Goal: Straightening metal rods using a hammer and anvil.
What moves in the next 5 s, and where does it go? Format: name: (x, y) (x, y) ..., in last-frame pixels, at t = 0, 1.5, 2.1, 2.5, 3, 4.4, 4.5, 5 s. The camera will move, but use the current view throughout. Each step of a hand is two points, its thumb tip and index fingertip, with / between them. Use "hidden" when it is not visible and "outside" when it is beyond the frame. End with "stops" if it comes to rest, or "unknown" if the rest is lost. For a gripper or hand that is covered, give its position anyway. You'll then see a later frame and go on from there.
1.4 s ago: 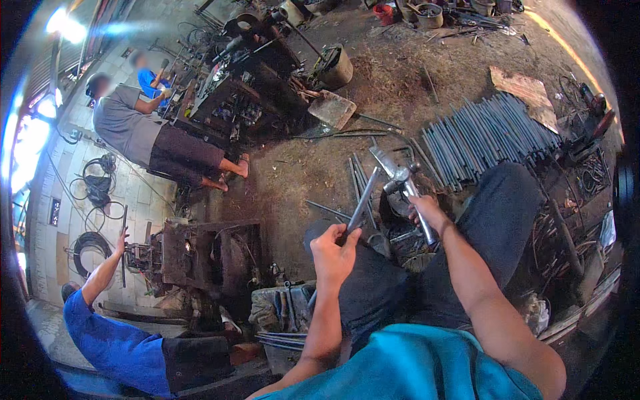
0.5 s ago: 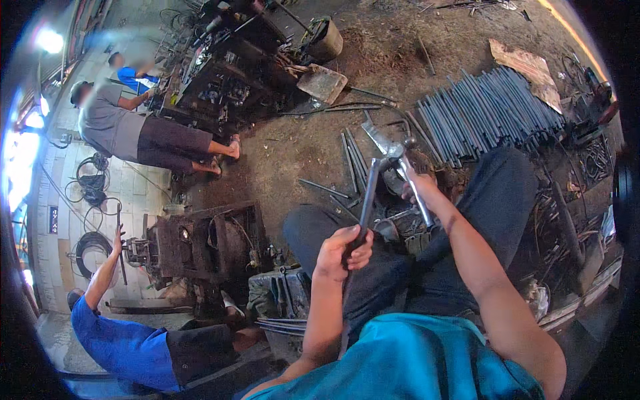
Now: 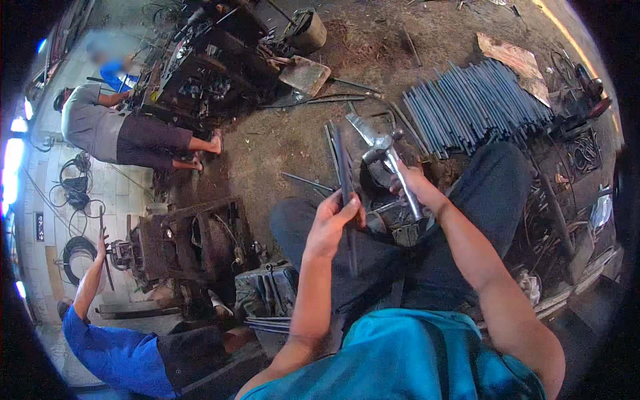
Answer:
dark steel rod: (347, 195) (346, 164) (339, 167) (344, 160) (361, 172) (374, 200) (374, 202) (372, 209)
left hand: (356, 197)/(359, 202) (356, 227)/(357, 228) (353, 222)/(352, 219) (354, 221)/(355, 216) (326, 242)/(333, 238) (297, 265)/(294, 265) (295, 268)/(291, 268) (296, 259)/(295, 258)
right hand: (399, 160)/(392, 178) (399, 159)/(397, 180) (404, 170)/(416, 167) (403, 174)/(414, 166) (451, 84)/(378, 74) (490, 106)/(410, 69) (494, 106)/(416, 65) (499, 107)/(429, 59)

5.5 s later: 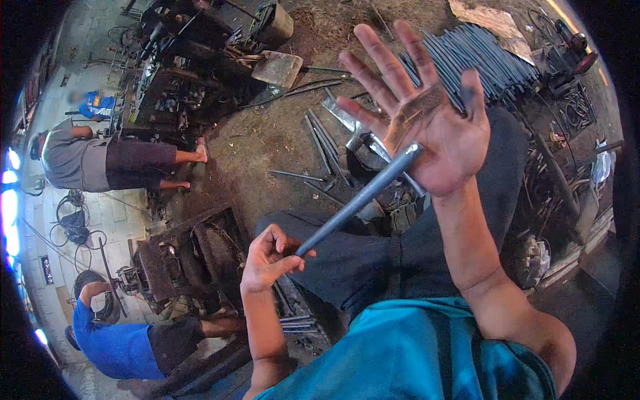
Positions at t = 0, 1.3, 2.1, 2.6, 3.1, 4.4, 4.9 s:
dark steel rod: (356, 204) (358, 216) (355, 199) (354, 198) (352, 204) (309, 236) (276, 173)
left hand: (299, 259)/(279, 248) (302, 246)/(283, 245) (295, 248)/(291, 242) (300, 248)/(288, 233) (304, 247)/(287, 237) (282, 186)/(282, 180) (296, 173)/(299, 141)
right hand: (479, 68)/(398, 26) (480, 70)/(397, 28) (475, 72)/(397, 41) (472, 74)/(411, 66) (474, 71)/(399, 29) (448, 73)/(406, 73) (343, 217)/(338, 200)

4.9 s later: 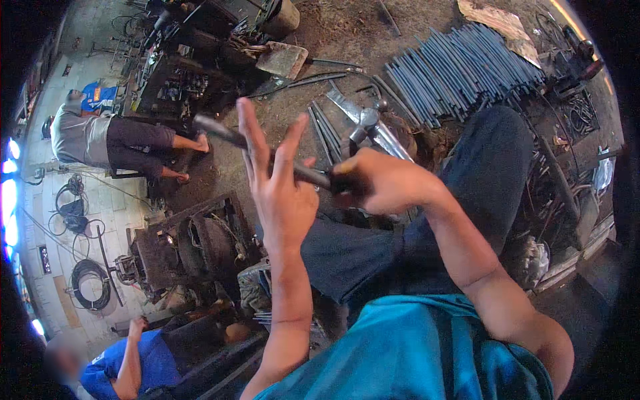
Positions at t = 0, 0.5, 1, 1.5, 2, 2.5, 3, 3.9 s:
dark steel rod: (280, 160) (371, 107) (400, 120) (377, 169) (384, 183) (383, 183) (390, 189) (387, 169)
left hand: (300, 160)/(305, 127) (347, 191)/(364, 198) (328, 198)/(334, 210) (313, 246)/(322, 256) (327, 252)/(319, 249) (329, 254)/(310, 251) (331, 247)/(312, 245) (328, 226)/(325, 225)
right hand: (347, 207)/(342, 190) (361, 125)/(356, 122) (467, 70)/(407, 60) (493, 55)/(404, 22) unknown

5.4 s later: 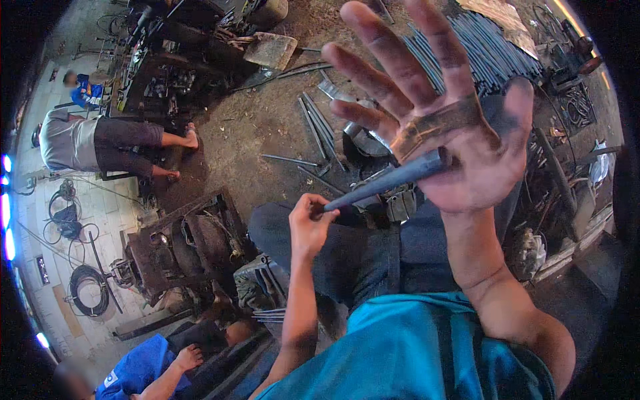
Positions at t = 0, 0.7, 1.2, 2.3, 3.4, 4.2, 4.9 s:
dark steel rod: (380, 184) (370, 188) (318, 167) (278, 154) (245, 127) stops
left hand: (336, 214)/(323, 206) (339, 192)/(338, 181) (206, 239)/(216, 220) (279, 158)/(285, 159) (325, 109)/(326, 108) (348, 113)/(347, 106) (331, 105)/(338, 102)
right hand: (513, 65)/(404, 2) (524, 117)/(361, 29) (445, 64)/(373, 58) (386, 102)/(385, 104) (424, 63)/(430, 68) (429, 96)/(433, 93) (392, 35)/(405, 51)

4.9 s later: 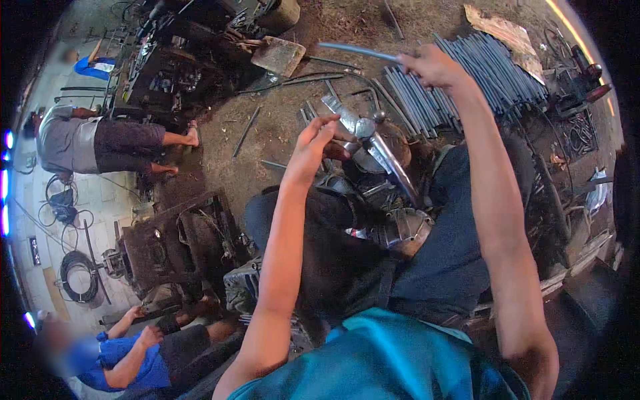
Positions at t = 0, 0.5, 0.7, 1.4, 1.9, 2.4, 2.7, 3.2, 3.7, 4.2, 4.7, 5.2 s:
dark steel rod: (385, 56) (317, 182) (323, 162) (327, 165) (314, 163) (333, 189) (327, 210) (364, 196) (330, 179) (371, 175) (389, 144) (333, 169)
left hand: (332, 124)/(339, 120) (279, 202)/(311, 201) (265, 161)/(301, 180) (279, 184)/(287, 175) (174, 236)/(184, 170) (186, 233)/(189, 175) (179, 252)/(180, 187) unknown
right hand: (400, 56)/(411, 73) (440, 73)/(390, 94) (458, 61)/(392, 56) (461, 72)/(385, 60) (497, 67)/(478, 74) (525, 80)/(466, 35) (543, 79)/(479, 19) (564, 95)/(499, 23) (509, 67)/(458, 38) (506, 64)/(437, 26) (447, 56)/(404, 45) (377, 142)/(395, 134)

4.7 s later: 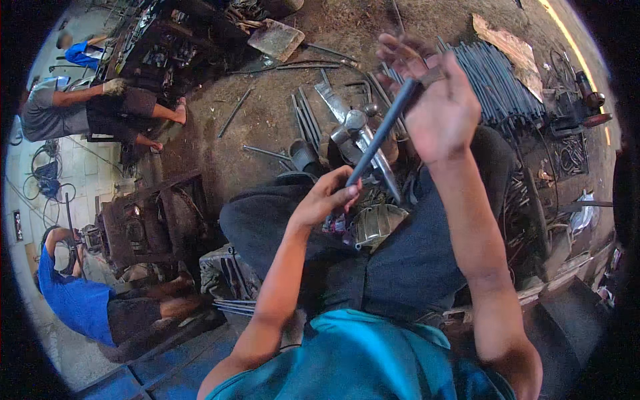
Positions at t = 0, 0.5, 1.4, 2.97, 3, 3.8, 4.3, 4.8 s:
ball-peen hammer with metal handle: (372, 150) (371, 148) (398, 123) (394, 71) (395, 63) (341, 71) (397, 76) (381, 88)
dark steel rod: (380, 137) (319, 158) (341, 201) (330, 173) (329, 175) (317, 174) (319, 185) (316, 167)
left hand: (357, 185)/(358, 190) (311, 182)/(312, 196) (343, 181)/(346, 202) (346, 159)/(339, 171) (346, 160)/(337, 172) (333, 164)/(324, 174) (338, 176)/(328, 187) (335, 156)/(324, 166)
right hand: (452, 56)/(409, 40) (366, 135)/(385, 129) (391, 123)/(395, 127) (401, 51)/(396, 71) (412, 40)/(404, 62) outside/(381, 13) (404, 47)/(409, 74) (390, 75)/(384, 97)

